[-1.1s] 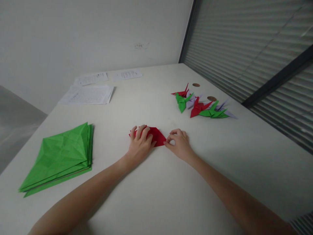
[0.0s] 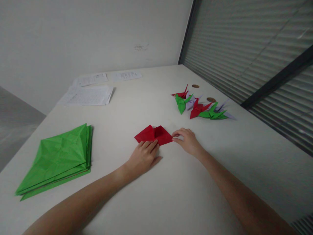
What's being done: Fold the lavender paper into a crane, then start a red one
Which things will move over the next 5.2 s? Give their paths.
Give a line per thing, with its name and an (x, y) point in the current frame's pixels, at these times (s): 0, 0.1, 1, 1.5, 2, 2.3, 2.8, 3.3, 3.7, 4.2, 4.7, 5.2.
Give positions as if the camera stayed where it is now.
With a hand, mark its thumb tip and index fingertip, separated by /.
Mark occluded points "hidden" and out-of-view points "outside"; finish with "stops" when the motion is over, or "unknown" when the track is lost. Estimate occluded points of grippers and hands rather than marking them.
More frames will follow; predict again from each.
partly folded red origami paper: (154, 136) (154, 136) (160, 137) (166, 141) (167, 142) (169, 139) stops
left hand: (161, 157)/(160, 146) (161, 157)/(159, 146) (160, 157)/(157, 150) (158, 156)/(157, 155) (157, 150)/(159, 151) (159, 158)/(163, 151) (157, 161)/(160, 160) (158, 162)/(163, 159) (151, 158)/(159, 161) (152, 160)/(159, 162) (150, 158)/(160, 158) (149, 160)/(160, 160)
right hand: (173, 138)/(172, 137) (173, 138)/(173, 136) (178, 138)/(164, 135) (173, 145)/(171, 145) (170, 147)/(169, 142) (168, 146)/(169, 143) (168, 142)/(172, 140) (168, 142)/(171, 140) (168, 142)/(172, 139) stops

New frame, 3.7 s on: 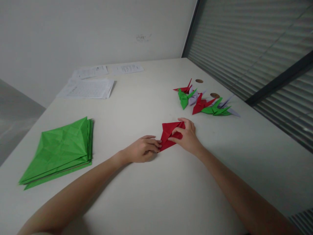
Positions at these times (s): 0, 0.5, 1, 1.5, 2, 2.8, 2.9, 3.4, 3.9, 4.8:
right hand: (169, 137)/(173, 135) (169, 137)/(173, 135) (169, 136)/(174, 135) (170, 136)/(175, 134) (170, 136)/(178, 130) (170, 135)/(178, 130) (170, 135)/(178, 131) (170, 135)/(177, 131) (170, 135)/(178, 131) (170, 135)/(175, 124)

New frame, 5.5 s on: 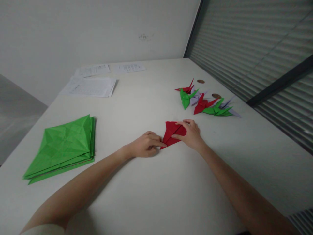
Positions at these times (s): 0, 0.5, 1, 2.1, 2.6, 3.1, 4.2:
partly folded red origami paper: (173, 133) (173, 132) (173, 132) (173, 132) (172, 133) (169, 137) (170, 140)
left hand: (154, 148)/(167, 149) (156, 150)/(164, 153) (155, 151)/(161, 154) (155, 150)/(164, 153) (162, 158)/(169, 153) (165, 161)/(164, 157) (165, 160)/(171, 153)
right hand: (172, 133)/(176, 124) (172, 133)/(176, 124) (172, 133)/(176, 125) (172, 133)/(176, 125) (170, 135)/(175, 124) (171, 137)/(170, 130) (173, 136)/(173, 129)

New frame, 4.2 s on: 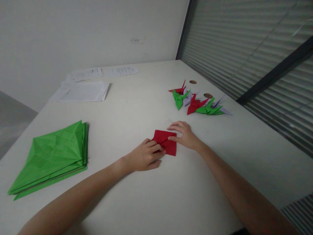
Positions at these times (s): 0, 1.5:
left hand: (161, 162)/(166, 155) (158, 156)/(158, 152)
right hand: (167, 137)/(167, 130) (182, 126)/(175, 121)

